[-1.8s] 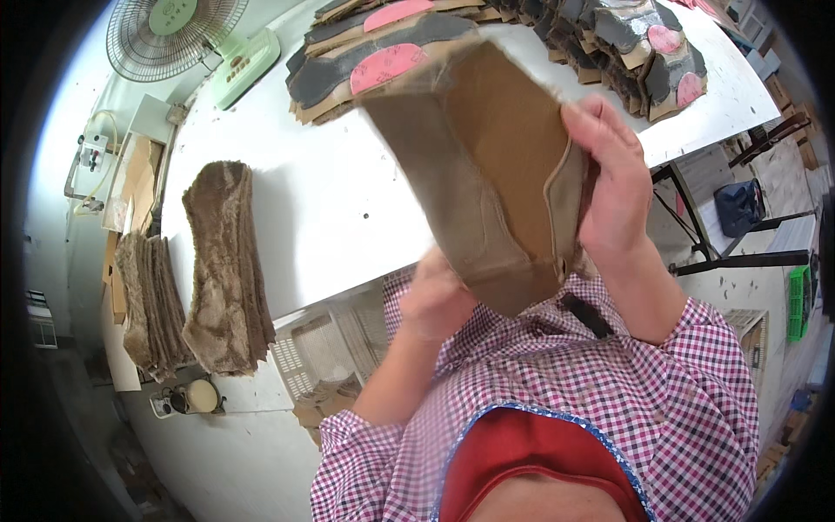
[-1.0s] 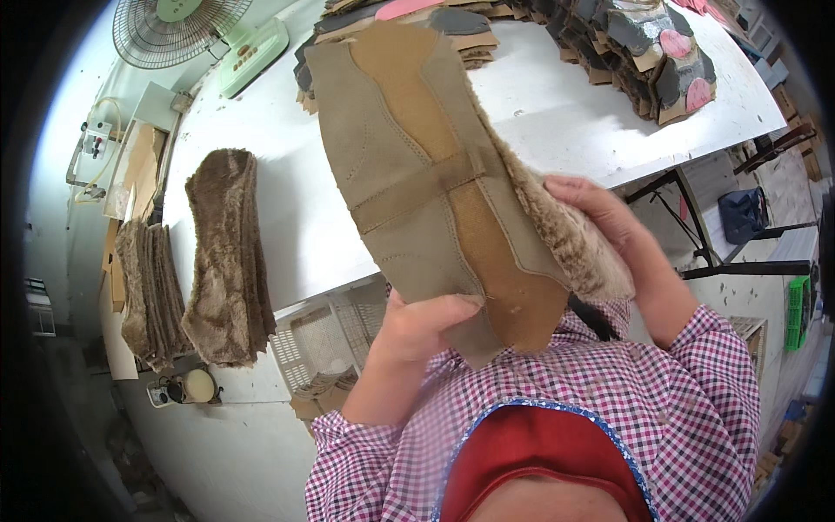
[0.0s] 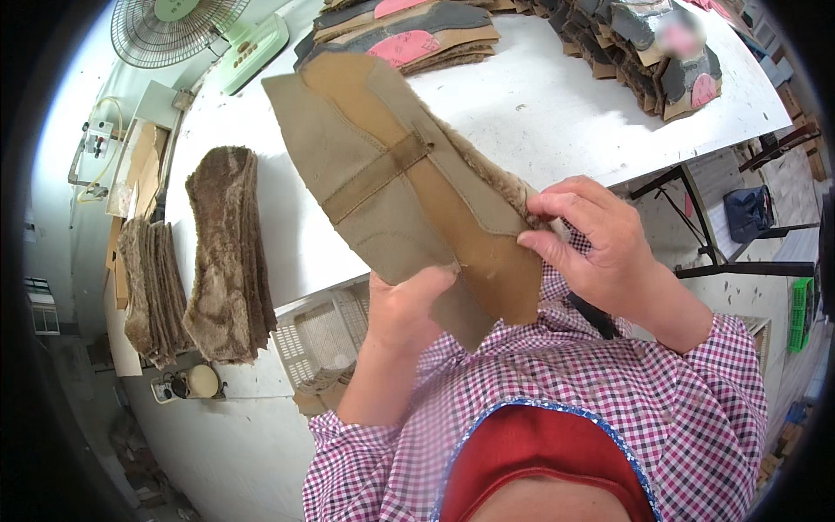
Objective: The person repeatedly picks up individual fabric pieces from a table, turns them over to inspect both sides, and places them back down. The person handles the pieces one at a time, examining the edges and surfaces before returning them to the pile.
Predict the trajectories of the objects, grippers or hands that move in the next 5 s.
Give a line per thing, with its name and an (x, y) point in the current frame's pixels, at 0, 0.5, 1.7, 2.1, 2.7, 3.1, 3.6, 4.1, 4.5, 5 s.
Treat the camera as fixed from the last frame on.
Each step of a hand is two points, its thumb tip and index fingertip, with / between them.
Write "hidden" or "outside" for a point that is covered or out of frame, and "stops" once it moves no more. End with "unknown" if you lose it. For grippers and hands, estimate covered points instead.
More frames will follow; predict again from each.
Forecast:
brown fur-lined boot upper: (411, 189) (414, 174) (434, 168) (441, 166) (495, 164) (505, 158) (470, 165) (477, 185) stops
left hand: (443, 279)/(445, 208) (454, 280)/(455, 222) (504, 257)/(485, 223) (514, 263)/(496, 230) (548, 275)/(532, 244) (537, 278)/(526, 249) (411, 229)/(395, 197) (453, 239)/(435, 230) (375, 192)/(373, 206) (377, 205)/(371, 207)
right hand: (532, 237)/(540, 208) (542, 268)/(548, 244) (538, 231)/(538, 221) (543, 226)/(542, 225) (561, 143)/(545, 140) (583, 67)/(559, 48) (545, 72)/(527, 104) (540, 169)/(518, 140) (536, 176)/(525, 139) (493, 199)/(485, 148)

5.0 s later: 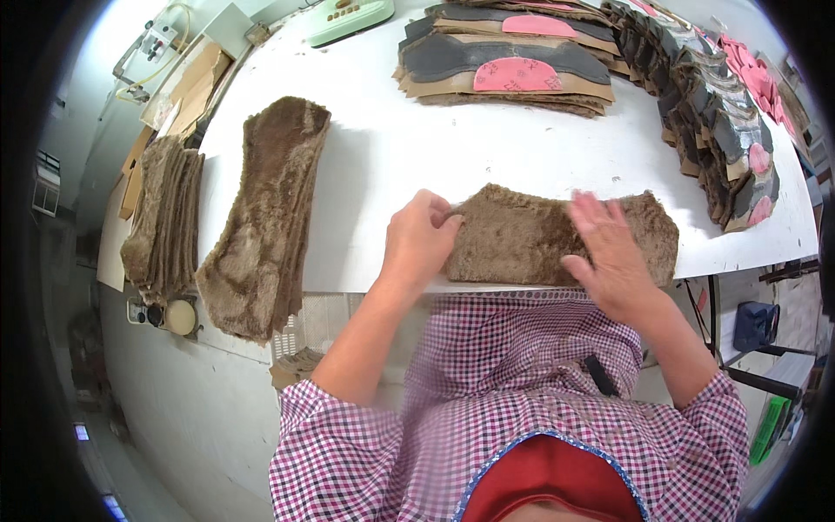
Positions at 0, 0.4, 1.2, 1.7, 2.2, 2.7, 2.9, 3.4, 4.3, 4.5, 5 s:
brown fur-lined boot upper: (555, 240) (559, 235) (521, 222) (261, 203) (250, 201) stops
brown fur-lined boot upper: (528, 22) (528, 22) (528, 22) (528, 22) (528, 22) (528, 22) (543, 45) (562, 89) stops
large stack of grey and pink boot uppers: (509, 68) (509, 68) (509, 68) (509, 68) (509, 68) (520, 74) (529, 98) (557, 137) stops
small bunch of grey and pink boot uppers: outside outside outside outside outside outside (536, 14) (553, 44) (592, 9) outside (540, 242)
left hand: (454, 220)/(445, 219) (556, 217)/(542, 175) (516, 196)/(495, 193) (243, 195)/(241, 203) (366, 60)/(342, 58) (434, 49)/(433, 58) (436, 80)/(431, 81) (416, 90)/(374, 65) outside outside (428, 240)/(419, 215)
right hand: (569, 257)/(576, 205) (543, 252)/(546, 203) (656, 208)/(658, 184) (644, 222)/(646, 202) (660, 128)/(648, 123) (582, 56)/(577, 65) (596, 79)/(592, 83) (625, 155)/(643, 143) (530, 208)/(538, 160) (533, 205)/(541, 158) (537, 356)/(528, 333)

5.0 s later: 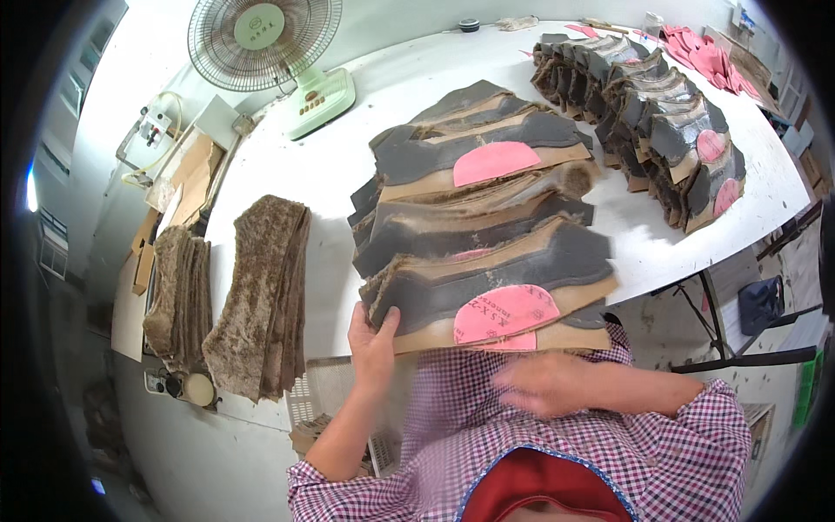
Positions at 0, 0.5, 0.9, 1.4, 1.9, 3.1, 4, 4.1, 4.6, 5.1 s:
brown fur-lined boot upper: (488, 154) (488, 154) (491, 143) (474, 55) (590, 263) (507, 315) (497, 300) (495, 301) (515, 306) (512, 325)
small bunch of grey and pink boot uppers: (493, 294) (503, 247) stops
left hand: (396, 307)/(387, 288) (377, 242)/(352, 225) (414, 132)/(400, 129) (332, 18)/(309, 25) (512, 361)/(518, 313) (473, 351)/(503, 315) (506, 363)/(526, 315) (506, 364)/(527, 316) (525, 367)/(533, 319) (455, 272)/(481, 256)
right hand: (507, 394)/(498, 375) (492, 308)/(486, 252) (489, 307)/(483, 248) (538, 205)/(525, 177) (595, 301)/(579, 265) (572, 277)/(566, 275) (574, 325)/(575, 308) (574, 329)/(574, 313) (587, 311)/(586, 306) (568, 324)/(569, 322)

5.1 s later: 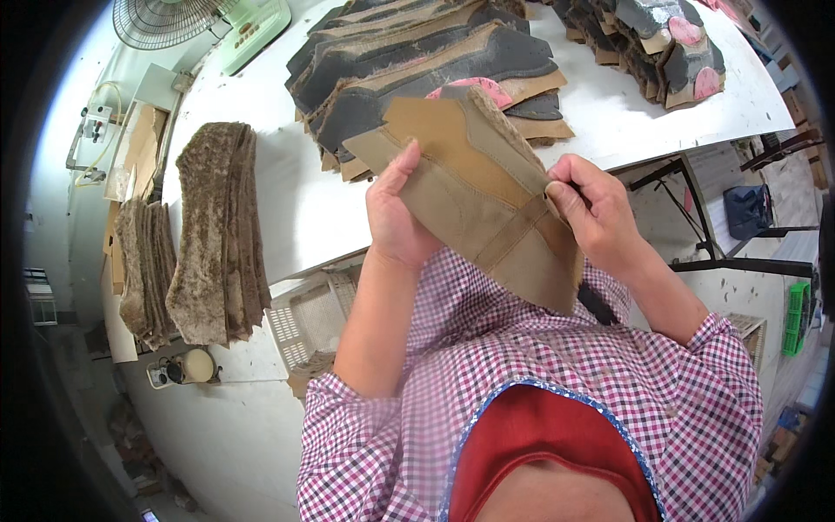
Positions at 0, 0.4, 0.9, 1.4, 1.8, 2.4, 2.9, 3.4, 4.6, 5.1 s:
brown fur-lined boot upper: (483, 202) (484, 199) (490, 224) (458, 212) (452, 223) (458, 221) (476, 237) (481, 146) (486, 192) (510, 179)
left hand: (405, 143)/(435, 126) (407, 188)/(449, 147) (420, 233)/(455, 182) (389, 216)/(420, 160) (407, 234)/(434, 168) (439, 234)/(462, 181) (466, 243)/(485, 198) (488, 270)/(504, 200) (507, 277)/(510, 215) (526, 268)/(531, 207)
right hand: (549, 192)/(549, 190) (534, 100)/(489, 118) (491, 157)/(476, 151) (535, 222)/(545, 192) (543, 236)/(549, 219) (533, 223)/(544, 209) (538, 217)/(546, 202) (614, 100)/(601, 96) (524, 160)/(513, 157) (604, 224)/(612, 201)

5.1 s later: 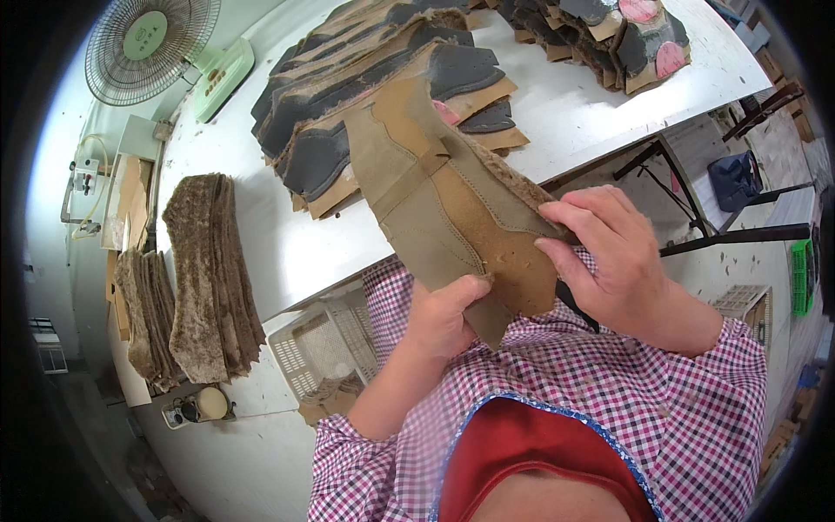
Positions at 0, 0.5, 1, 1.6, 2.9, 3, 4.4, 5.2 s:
brown fur-lined boot upper: (454, 202) (444, 203) (455, 208) (405, 189) (403, 194) (401, 192) (370, 117) (441, 183)
left hand: (483, 286)/(484, 223) (480, 283)/(483, 229) (454, 257)/(470, 219) (467, 252)/(442, 202) (475, 266)/(453, 225) (476, 266)/(455, 226) (289, 252)/(274, 234) (414, 260)/(410, 232)
right hand: (555, 232)/(558, 209) (537, 247)/(540, 227) (542, 259)/(545, 250) (539, 239)/(546, 222) (509, 233)/(522, 233) (508, 233)/(523, 233) (396, 157)/(386, 123) (469, 204)/(425, 181)

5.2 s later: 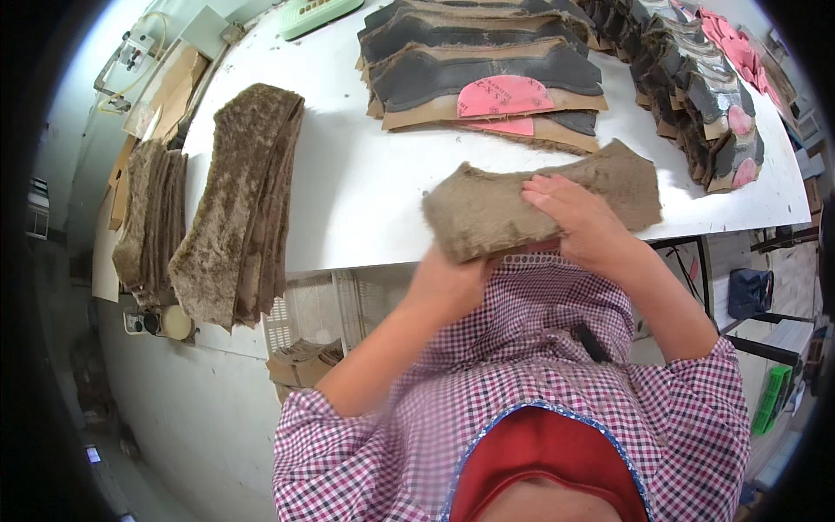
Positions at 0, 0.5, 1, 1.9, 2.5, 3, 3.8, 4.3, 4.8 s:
brown fur-lined boot upper: (541, 202) (543, 208) (541, 211) (559, 217) (563, 215) (572, 211) (564, 214) (552, 208) (550, 205)
left hand: (485, 263)/(492, 236) (468, 269)/(474, 253) (465, 275)/(469, 261) (496, 200)/(509, 187) (528, 237)/(537, 202) (532, 243)/(537, 201) (535, 246)/(537, 202) (595, 244)/(604, 193) (625, 209)/(628, 171)
right hand: (558, 231)/(530, 195) (522, 238)/(480, 204) (533, 242)/(487, 210) (637, 222)/(634, 184) (630, 167)/(636, 171) (662, 173)/(658, 190) (639, 181)/(645, 182) (635, 176)/(642, 173) (650, 176)/(649, 157)

